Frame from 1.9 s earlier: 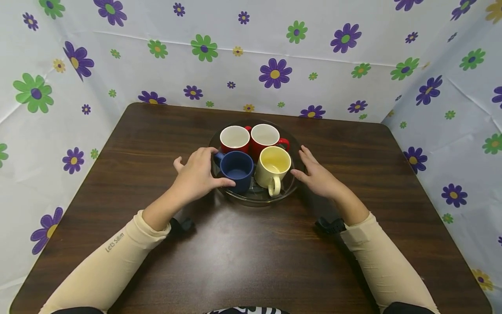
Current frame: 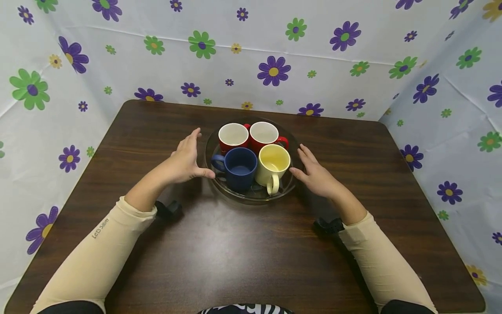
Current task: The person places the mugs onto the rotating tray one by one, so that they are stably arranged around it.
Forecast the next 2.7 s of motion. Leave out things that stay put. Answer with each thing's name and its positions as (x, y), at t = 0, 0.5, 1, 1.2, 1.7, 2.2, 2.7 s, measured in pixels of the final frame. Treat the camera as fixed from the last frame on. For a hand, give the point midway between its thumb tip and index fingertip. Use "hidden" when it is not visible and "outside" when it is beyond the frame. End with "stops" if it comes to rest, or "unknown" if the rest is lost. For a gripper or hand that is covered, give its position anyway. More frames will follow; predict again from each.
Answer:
left hand: (207, 152) (211, 159) (211, 163) (212, 165) (211, 143) (219, 142) (220, 145)

